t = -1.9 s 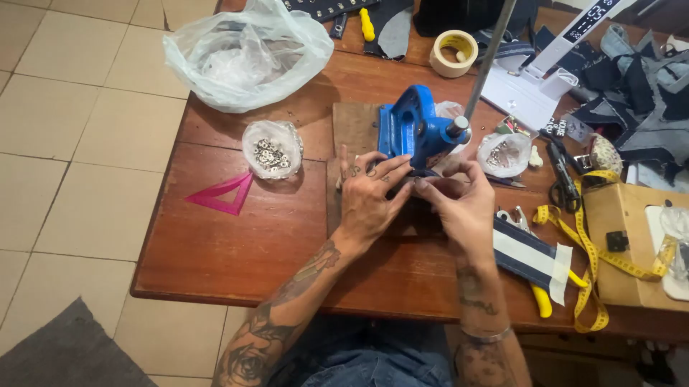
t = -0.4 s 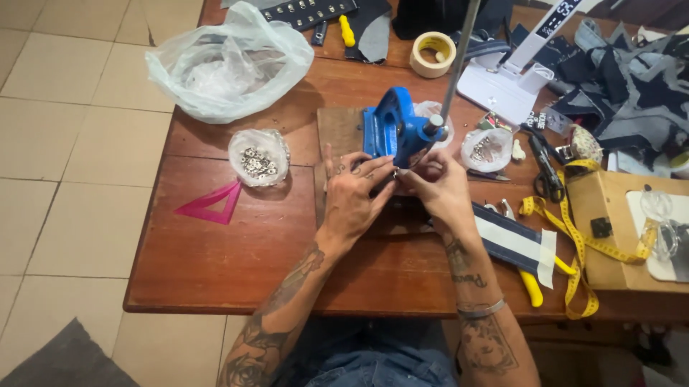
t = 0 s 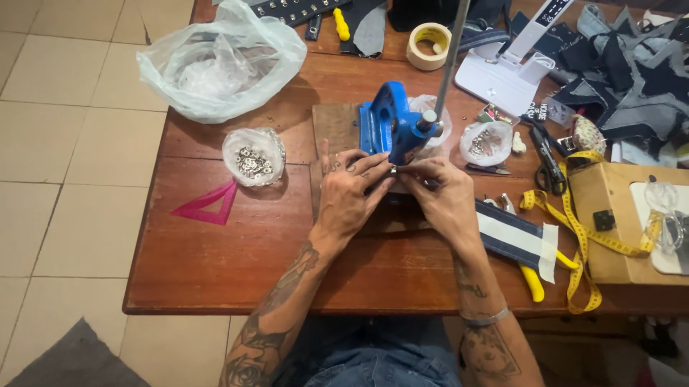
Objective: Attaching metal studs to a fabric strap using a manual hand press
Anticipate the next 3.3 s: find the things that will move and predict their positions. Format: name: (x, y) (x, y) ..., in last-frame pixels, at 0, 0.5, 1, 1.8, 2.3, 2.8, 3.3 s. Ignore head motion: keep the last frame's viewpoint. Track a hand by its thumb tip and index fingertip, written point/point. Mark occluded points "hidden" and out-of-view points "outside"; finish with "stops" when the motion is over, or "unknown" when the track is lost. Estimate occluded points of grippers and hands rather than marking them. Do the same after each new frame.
denim strap with white tape stripe: (481, 226) (445, 206) (447, 205) (443, 207) stops
right hand: (396, 176)/(398, 167) (492, 137)/(492, 126) (472, 139)/(471, 133) (410, 173)/(409, 174) (399, 168)/(402, 169) (406, 167)/(405, 165) (405, 168)/(405, 167)

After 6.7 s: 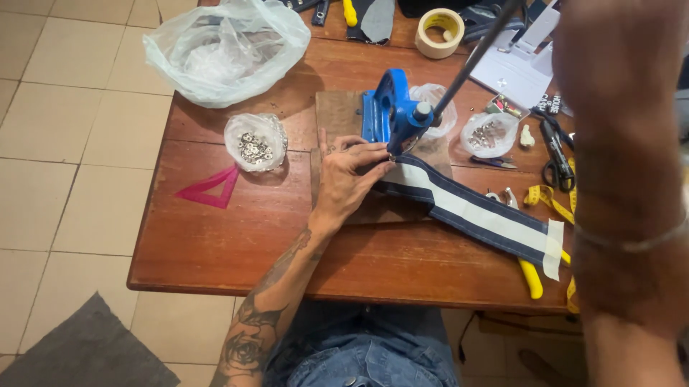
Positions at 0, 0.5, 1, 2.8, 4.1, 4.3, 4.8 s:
metal lever of blue hand press: hidden (497, 118) (467, 158) hidden (494, 92) (461, 28) (446, 49)
left hand: (392, 164)/(391, 154) (392, 165)/(389, 154) (393, 164)/(390, 154) (396, 165)/(395, 153) (395, 164)/(391, 155) (394, 168)/(391, 149) (378, 153)/(376, 146)

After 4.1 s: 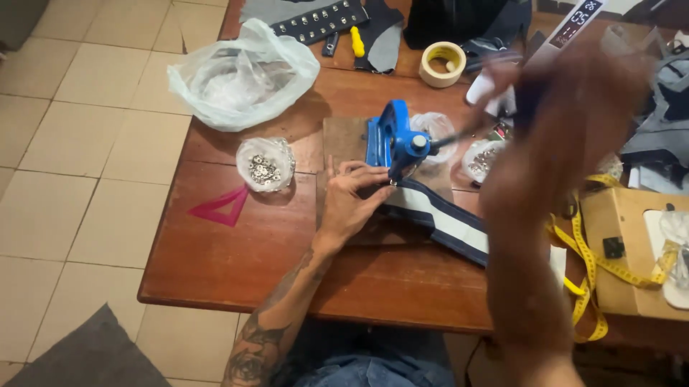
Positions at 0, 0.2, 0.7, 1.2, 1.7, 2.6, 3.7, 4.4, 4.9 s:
denim strap with white tape stripe: (441, 220) (439, 220) (440, 217) (446, 236) (468, 272) (451, 301) (441, 282) (443, 276) (449, 260)
metal lever of blue hand press: (479, 127) (454, 66) (445, 84) stops
small silver stud: (393, 183) (390, 182) (391, 181) (394, 203) hidden hidden hidden hidden hidden
small metal press die: hidden hidden hidden hidden (388, 230) (399, 262) (393, 187) stops
left hand: (394, 188)/(390, 179) (392, 191)/(389, 173) (377, 177)/(376, 170) (380, 201)/(383, 194) (384, 243)/(382, 239) (389, 271)/(391, 269) (367, 270)/(370, 261) (374, 252)/(372, 244) (371, 233)/(371, 226)
right hand: (539, 86)/(499, 90) (527, 3)/(491, 11) (414, 174)/(408, 169) (397, 207)/(394, 199) (392, 246)/(392, 235) (399, 264)/(391, 269) (388, 189)/(404, 182) (403, 256)/(401, 246) (499, 185)/(500, 177)

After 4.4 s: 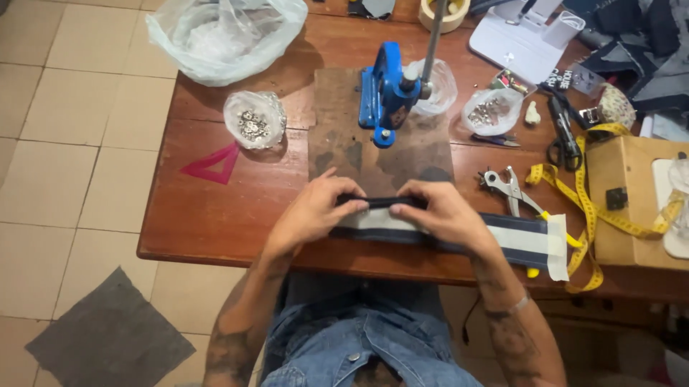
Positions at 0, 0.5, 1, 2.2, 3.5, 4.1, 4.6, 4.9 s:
denim strap with white tape stripe: (436, 229) (444, 214) (437, 206) (432, 208) (434, 214) stops
left hand: (366, 205)/(365, 198) (365, 188)/(365, 181) (365, 182)/(364, 178) (366, 188)/(363, 166) (373, 188)/(364, 182) (374, 189)/(369, 183) stops
right hand: (397, 210)/(395, 201) (501, 136)/(502, 128) (432, 83)/(426, 84) (433, 66)/(436, 71) (370, 184)/(372, 181) (377, 188)/(377, 182) (379, 185)/(378, 183) (378, 183)/(377, 175)

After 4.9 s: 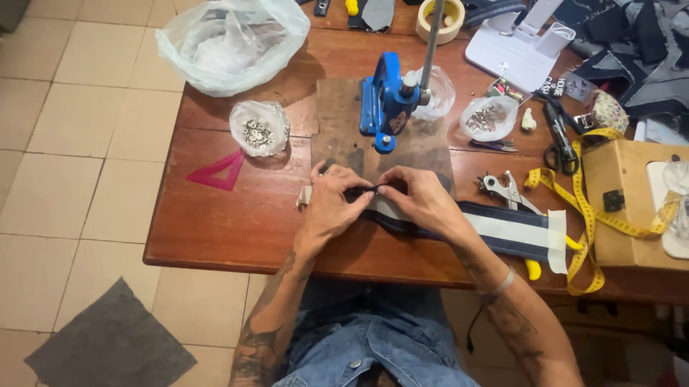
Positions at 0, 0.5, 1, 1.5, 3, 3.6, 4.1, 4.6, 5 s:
denim strap with white tape stripe: (436, 223) (436, 205) (431, 178) (431, 169) (425, 162) (428, 165) (485, 205) (432, 174) (433, 175)
left hand: (373, 196)/(373, 189) (382, 170)/(380, 165) (384, 140)/(380, 142) (382, 144)/(373, 145) (394, 143)/(385, 128) (392, 141)/(385, 126) (387, 144)/(381, 130) (393, 143)/(387, 129) (394, 143)/(388, 127)
right hand: (380, 189)/(379, 182) (389, 166)/(388, 162) (385, 135)/(391, 142) (389, 139)/(394, 141) (481, 91)/(480, 81) (500, 95)/(502, 86) (330, 166)/(324, 167) (254, 123)/(255, 127) (254, 121)/(254, 123)

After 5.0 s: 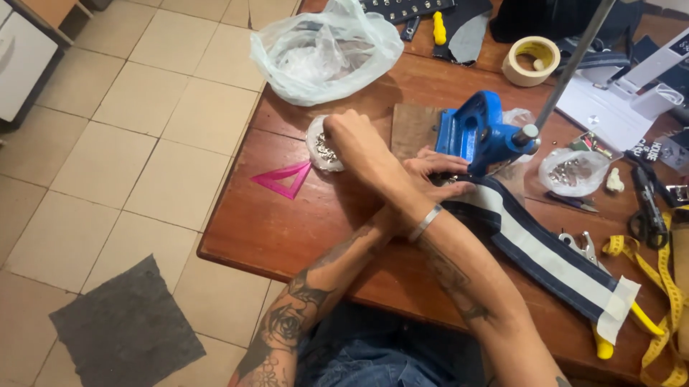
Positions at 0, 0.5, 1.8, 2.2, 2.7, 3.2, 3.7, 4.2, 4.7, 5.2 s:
denim strap with white tape stripe: (510, 228) (507, 225) (505, 222) (505, 222) (507, 220) (508, 221) (506, 222) (494, 207) (505, 223) (505, 220)
small silver stud: hidden hidden hidden (447, 244) (441, 235) (453, 235) (440, 264) (458, 219) (476, 175) (470, 173)
right hand: (331, 140)/(331, 142) (419, 203)/(424, 190) (445, 247)/(452, 234) (445, 246)/(453, 243) (448, 248)/(452, 235) (457, 243)/(455, 238) (438, 266)/(444, 261) (479, 207)/(488, 196) (483, 177)/(504, 170) (474, 171)/(507, 167)

